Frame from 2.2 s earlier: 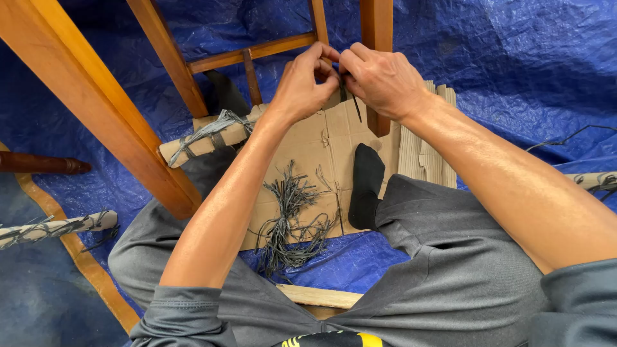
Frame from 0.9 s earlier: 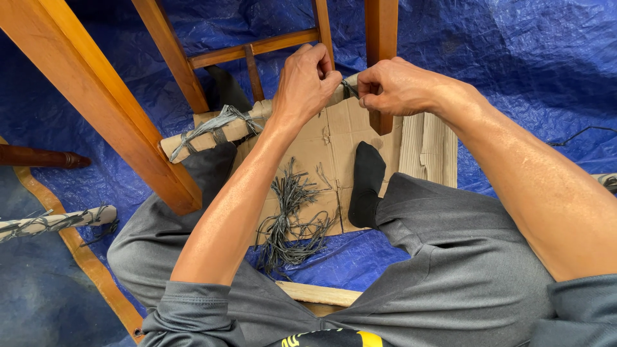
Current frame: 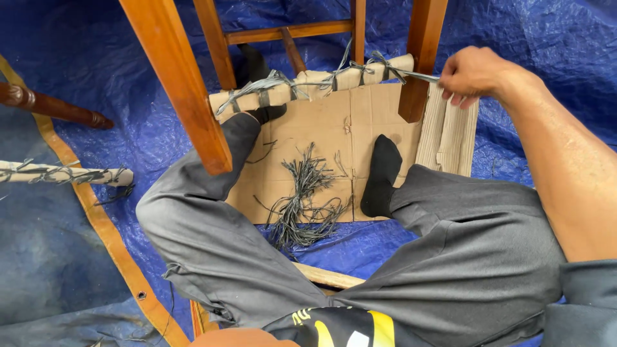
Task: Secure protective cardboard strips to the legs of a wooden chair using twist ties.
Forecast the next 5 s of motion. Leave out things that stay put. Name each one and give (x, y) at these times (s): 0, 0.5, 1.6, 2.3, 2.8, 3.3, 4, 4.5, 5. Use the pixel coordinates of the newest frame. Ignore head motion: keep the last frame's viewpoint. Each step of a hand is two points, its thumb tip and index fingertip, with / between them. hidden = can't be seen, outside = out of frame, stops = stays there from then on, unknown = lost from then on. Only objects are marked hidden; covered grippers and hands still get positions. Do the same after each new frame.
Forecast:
bundle of gray ties: (302, 198) (302, 198) (306, 194) (307, 199) (312, 200) (312, 198) (326, 189) (333, 185) (338, 186)
gray tie strand: (388, 67) (390, 52) (380, 73) stops
left hand: (345, 327)/(367, 321) (322, 324)/(322, 323) (299, 210)/(298, 212) (304, 213)/(291, 201) (299, 213)/(295, 207) (303, 217)/(295, 205) (296, 213)/(290, 203) stops
right hand: (445, 82)/(445, 88) (401, 65)/(407, 45) (394, 114)/(396, 85) (400, 155)/(407, 150) (395, 159)/(403, 155) (407, 150)/(411, 147) (397, 185)/(416, 176) (397, 192)/(409, 185) (410, 187)/(413, 184)

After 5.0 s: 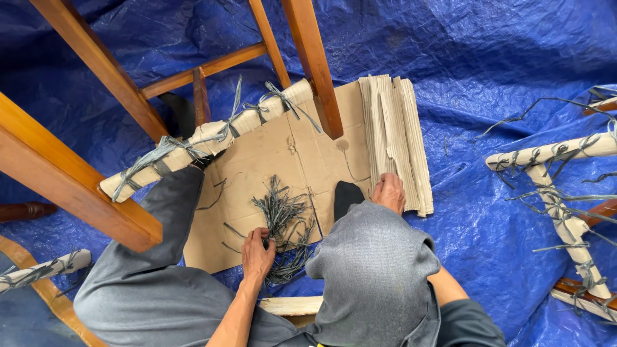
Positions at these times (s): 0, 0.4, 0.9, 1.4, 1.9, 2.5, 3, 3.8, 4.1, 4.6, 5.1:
corrugated cardboard strip: (376, 133) (413, 120) (404, 71) (321, 41) (325, 47) (311, 35) (314, 45) (319, 92) (321, 92) (321, 98) (319, 97)
bundle of gray ties: (280, 224) (259, 212) (259, 212) (259, 212) (259, 212) (259, 212) (259, 212) (259, 212) (234, 221) (262, 204) (258, 202)
left hand: (271, 239)/(266, 231) (299, 218)/(295, 208) (401, 83)/(403, 72) outside outside outside outside (257, 232)/(250, 227) (277, 230)/(267, 219) (257, 207)/(255, 207) (270, 202)/(267, 199)
right hand: (380, 182)/(383, 179) (415, 177)/(416, 173) (425, 178)/(427, 171) (355, 112)/(361, 96) (333, 101)/(346, 82) (330, 116)/(342, 105) (327, 114)/(337, 101) (332, 114)/(345, 100) (335, 113)/(354, 105) stops

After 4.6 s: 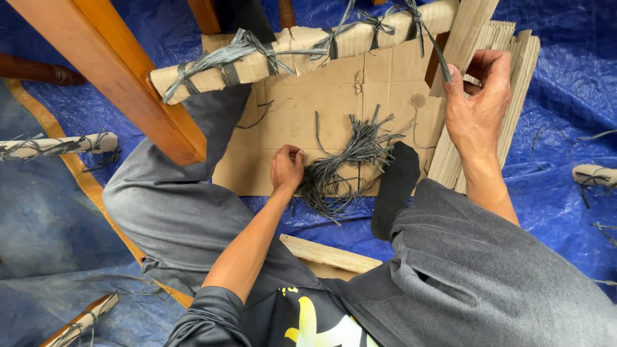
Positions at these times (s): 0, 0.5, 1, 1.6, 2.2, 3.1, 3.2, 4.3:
corrugated cardboard strip: (466, 39) (463, 37) outside outside (482, 21) (476, 18) stops
bundle of gray ties: (347, 162) (343, 159) (354, 156) (355, 159) (352, 155) (338, 129) (339, 129) (347, 134)
left hand: (300, 152)/(297, 151) (318, 151)/(315, 146) (318, 164)/(315, 160) (317, 166)/(314, 161) (342, 164)/(338, 154) (331, 134)/(345, 128) (330, 132)/(346, 125) (301, 145)/(293, 129)
right hand: (446, 68)/(471, 63) (443, 68)/(470, 61) (446, 61)/(472, 46) (447, 59)/(473, 36) (462, 58)/(484, 51) (463, 56)/(480, 53) (463, 56)/(480, 53) (462, 59)/(478, 58)

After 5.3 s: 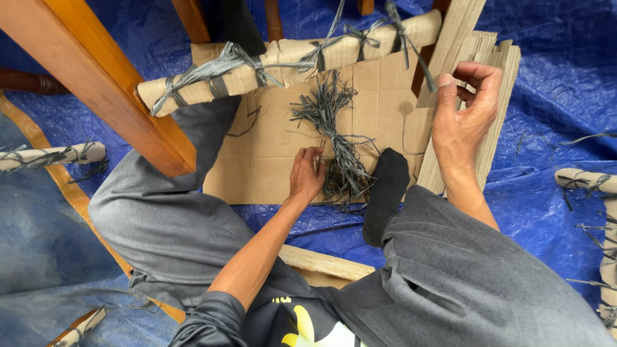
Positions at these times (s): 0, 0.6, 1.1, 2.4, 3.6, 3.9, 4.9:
corrugated cardboard strip: (453, 40) outside outside (457, 18) outside outside (452, 5)
bundle of gray ties: (335, 140) (335, 140) (335, 140) (335, 140) (335, 140) (350, 164) (481, 152)
left hand: (320, 163)/(320, 152) (317, 174)/(317, 162) (316, 176)/(316, 164) (317, 172)/(317, 161) (458, 60)/(470, 38) (459, 59)/(468, 43) (385, 122)/(407, 113)
right hand: (443, 75)/(461, 70) (439, 67)/(459, 41) (440, 64)/(462, 34) (446, 55)/(461, 58) (414, 116)/(406, 113) (357, 135)/(357, 121) (424, 125)/(412, 131)

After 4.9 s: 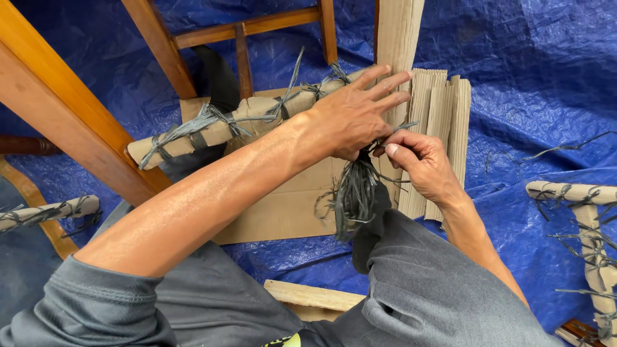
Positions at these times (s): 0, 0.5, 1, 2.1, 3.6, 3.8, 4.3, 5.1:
corrugated cardboard strip: (398, 46) (403, 48) (401, 47) (397, 47) (400, 27) (401, 20) outside (393, 15)
bundle of gray ties: (359, 181) (371, 168) (371, 162) (370, 161) (350, 186) (351, 191) (348, 181) (348, 181)
gray tie strand: hidden (398, 160) (402, 146) (380, 189) (543, 102) (526, 101) (487, 98) (428, 93)
left hand: (355, 148)/(374, 139) (360, 133)/(352, 135) (354, 141)/(351, 132) (348, 147)/(348, 131) (353, 136)/(362, 127) (355, 146)/(361, 135) (361, 155)/(369, 144) (348, 22)/(365, 2)
right hand: (389, 149)/(380, 155) (402, 151)/(394, 158) (425, 144)/(425, 140) (381, 195)/(387, 194) (544, 111)/(548, 102) (473, 49)/(468, 42) (382, 31)/(411, 32) (381, 47)/(401, 38)

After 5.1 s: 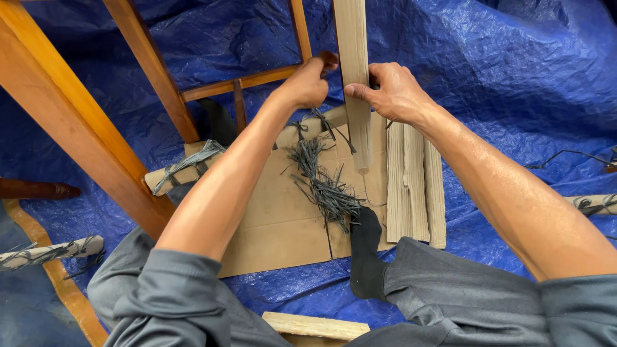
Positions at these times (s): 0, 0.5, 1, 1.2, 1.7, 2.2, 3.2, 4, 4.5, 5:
gray tie strand: (389, 124) (392, 124) (388, 126) (388, 123) (387, 124) (348, 91) (356, 121) (363, 108) (347, 110) (350, 115)
left hand: (321, 74)/(333, 58) (335, 90)/(351, 58) (350, 82)/(360, 76) (353, 90)/(357, 92) (346, 103)/(344, 109) (345, 106)/(351, 98) (349, 111)/(347, 106) (375, 81)/(363, 86) (342, 100)/(338, 102) (348, 100)/(340, 111)
right hand: (347, 91)/(363, 84) (347, 95)/(356, 84) (348, 98)/(354, 86) (348, 97)/(355, 85) (347, 96)/(354, 88) (350, 93)/(374, 86) (368, 118)/(363, 114) (356, 106)/(352, 104) (354, 115)/(349, 107) (349, 117)/(355, 113)

